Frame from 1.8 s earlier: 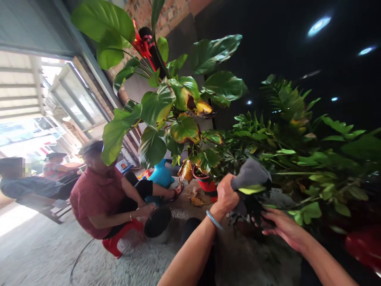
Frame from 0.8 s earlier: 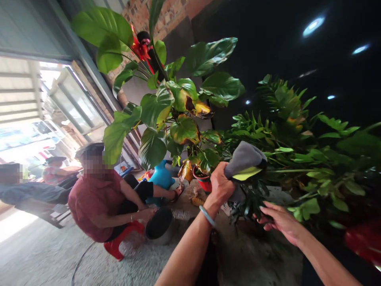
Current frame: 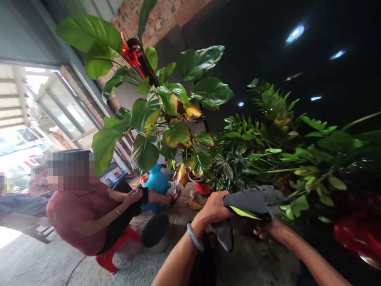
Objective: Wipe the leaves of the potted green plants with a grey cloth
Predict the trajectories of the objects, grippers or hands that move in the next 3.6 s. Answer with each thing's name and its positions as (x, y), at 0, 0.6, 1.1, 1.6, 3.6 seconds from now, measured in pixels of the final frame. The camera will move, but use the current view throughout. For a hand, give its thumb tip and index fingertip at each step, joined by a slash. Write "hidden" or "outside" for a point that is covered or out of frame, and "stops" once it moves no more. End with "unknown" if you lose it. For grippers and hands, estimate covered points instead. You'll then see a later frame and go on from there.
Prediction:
grey cloth with yellow-green underside: (247, 207) (241, 208) (263, 224) (281, 225) (267, 183)
left hand: (234, 212)/(233, 205) (232, 218)/(230, 210) (271, 264)/(267, 227) (234, 215)/(234, 213) (240, 208)/(238, 207)

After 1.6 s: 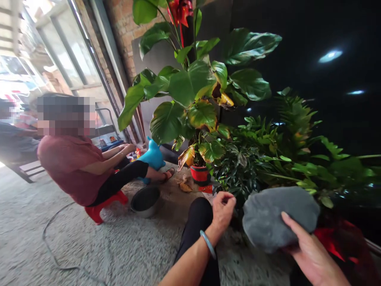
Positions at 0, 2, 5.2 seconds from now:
grey cloth with yellow-green underside: (280, 217) (278, 181) (267, 221)
left hand: (235, 201)/(235, 199) (238, 197)/(235, 196) (239, 196)/(246, 205)
right hand: (279, 209)/(279, 207) (266, 185)/(269, 188) (270, 224)/(268, 228)

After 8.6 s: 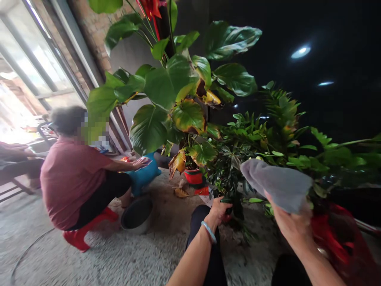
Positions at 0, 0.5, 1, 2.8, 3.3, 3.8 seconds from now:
grey cloth with yellow-green underside: (277, 183) (246, 178) (250, 190) (245, 209) (240, 189) (257, 178)
right hand: (268, 195)/(275, 194) (255, 191)/(255, 179) (256, 201)/(256, 187) (251, 213)/(252, 204) (247, 200)/(248, 196) (258, 191)/(265, 189)

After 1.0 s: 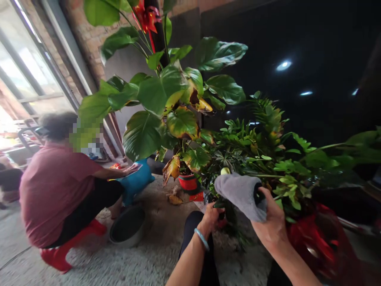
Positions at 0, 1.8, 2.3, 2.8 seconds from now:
grey cloth with yellow-green underside: (242, 194) (237, 213) (232, 193) (248, 181)
right hand: (247, 204)/(247, 190) (243, 216)/(244, 208) (239, 204)/(240, 199) (249, 194)/(255, 192)

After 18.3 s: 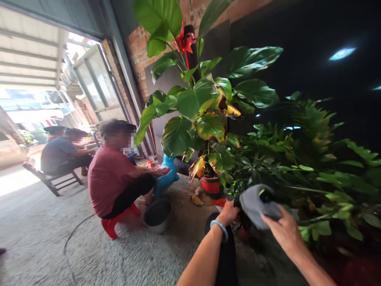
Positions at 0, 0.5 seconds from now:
grey cloth with yellow-green underside: (260, 205) (264, 193)
right hand: (265, 213)/(269, 212) (270, 207)/(274, 205)

